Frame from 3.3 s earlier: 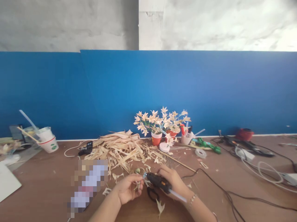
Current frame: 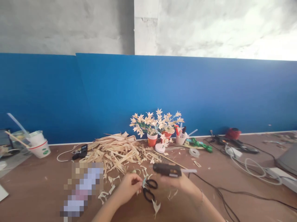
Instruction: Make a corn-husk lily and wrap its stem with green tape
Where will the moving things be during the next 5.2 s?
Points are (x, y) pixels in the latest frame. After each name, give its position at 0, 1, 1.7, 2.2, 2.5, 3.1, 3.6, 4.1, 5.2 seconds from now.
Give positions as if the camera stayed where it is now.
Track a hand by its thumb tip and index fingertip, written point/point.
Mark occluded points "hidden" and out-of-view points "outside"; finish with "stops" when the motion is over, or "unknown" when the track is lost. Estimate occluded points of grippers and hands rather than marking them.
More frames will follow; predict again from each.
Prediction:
black hot glue gun: (167, 170) (184, 169) stops
small corn-husk lily: (143, 183) (141, 182) (143, 185) hidden hidden hidden (142, 172) (144, 177) (141, 169)
left hand: (144, 183)/(143, 185) (142, 181)/(140, 181) (143, 186)/(143, 188) (139, 184)/(143, 188) (140, 184)/(145, 186) (146, 186)/(149, 189) (141, 172)/(141, 175) (146, 176)/(146, 181) (139, 172)/(139, 174)
right hand: (160, 178)/(158, 176) (149, 179)/(146, 180) (148, 182)/(145, 184) (149, 182)/(148, 184) (148, 183)/(149, 183) (153, 186)/(151, 177) (150, 178)/(146, 171) (145, 174)/(143, 177) (145, 176)/(143, 167)

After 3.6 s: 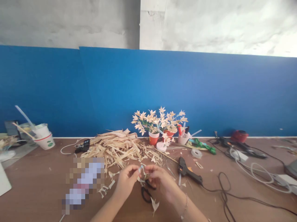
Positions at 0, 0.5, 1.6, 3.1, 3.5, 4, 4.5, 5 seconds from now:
small corn-husk lily: (142, 169) (143, 175) (141, 167) (143, 170) (132, 166) stops
left hand: (141, 169)/(141, 173) (146, 173)/(146, 179) (138, 169)/(139, 171) (139, 171)/(135, 155) (138, 166)/(138, 170) stops
right hand: (150, 176)/(146, 169) (145, 172)/(143, 174) (144, 173)/(143, 164) (146, 171)/(147, 180) (137, 169)/(139, 177) (139, 169)/(139, 180) (138, 172)/(138, 173) (139, 167)/(138, 180)

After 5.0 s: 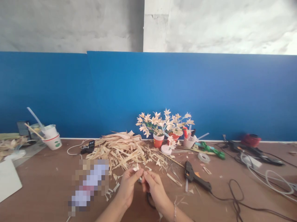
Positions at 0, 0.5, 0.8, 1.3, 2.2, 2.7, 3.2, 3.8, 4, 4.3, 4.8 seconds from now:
small corn-husk lily: (137, 168) (132, 164) (139, 170) (144, 168) (145, 167) (145, 167) (145, 168) (146, 168) (146, 167) (151, 165) (177, 146)
left hand: (143, 169)/(143, 174) (138, 166)/(138, 167) (138, 165)/(140, 169) (145, 175)/(146, 178) (146, 176)/(146, 181) (148, 175)/(147, 182) (147, 176)/(147, 180) (148, 175)/(143, 182) (149, 178)/(146, 173) (143, 170)/(144, 172) (143, 171)/(143, 175)
right hand: (144, 171)/(143, 184) (148, 165)/(141, 183) (142, 172)/(141, 180) (145, 171)/(142, 171) (143, 173)/(146, 175) (143, 173)/(147, 176) (142, 174)/(147, 177) (144, 173)/(146, 178) (147, 170)/(148, 172) (153, 162)/(153, 166) (180, 149)/(177, 149)

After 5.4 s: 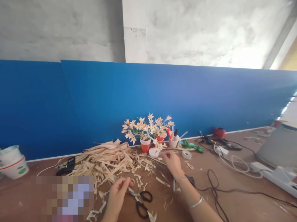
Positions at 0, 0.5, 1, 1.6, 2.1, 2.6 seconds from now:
forked corn-husk petal piece: (152, 217) (152, 217) (150, 207) (139, 190) (138, 186) (138, 185)
left hand: (129, 178)/(131, 186) (148, 211)/(147, 202) (147, 206)/(149, 210) (138, 191)/(138, 195) (137, 189)/(136, 193) (136, 187)/(135, 191)
right hand: (165, 155)/(164, 156) (155, 168)/(152, 166) (158, 167)/(156, 168) (154, 171)/(153, 175) (159, 167)/(158, 168) (151, 164)/(150, 165)

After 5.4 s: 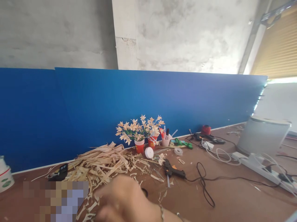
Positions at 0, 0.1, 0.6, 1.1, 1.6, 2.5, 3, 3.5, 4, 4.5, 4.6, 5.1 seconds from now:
forked corn-husk petal piece: hidden hidden (126, 178) (126, 179) (127, 178) (121, 174) (120, 173) (119, 173) (116, 171) (114, 171) (114, 171) (126, 181)
right hand: (111, 197)/(109, 189) (131, 163)/(131, 163) (147, 152)/(146, 153) (149, 157)/(147, 156) (143, 166)/(138, 163) (142, 172)/(138, 169) (142, 181)/(133, 184) (139, 189)/(131, 181) (134, 185)/(132, 172) (139, 179)/(135, 177) (139, 179)/(134, 176) (135, 184)/(133, 181)

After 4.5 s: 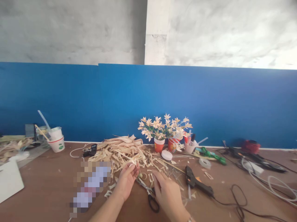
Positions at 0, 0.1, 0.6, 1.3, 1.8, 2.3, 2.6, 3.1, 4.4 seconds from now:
forked corn-husk petal piece: (133, 162) (133, 162) (144, 176) (144, 175) (135, 163) stops
left hand: (135, 166)/(133, 165) (135, 166)/(133, 165) (147, 176)/(145, 178) (148, 178)/(148, 172) (137, 166)/(138, 163) (135, 166)/(135, 163) (137, 166)/(137, 163) (139, 168)/(141, 166) (137, 166)/(139, 166)
right hand: (157, 178)/(152, 174) (157, 178)/(152, 173) (152, 181)/(150, 178) (153, 183)/(150, 184) (156, 177)/(150, 174) (153, 181)/(148, 180) stops

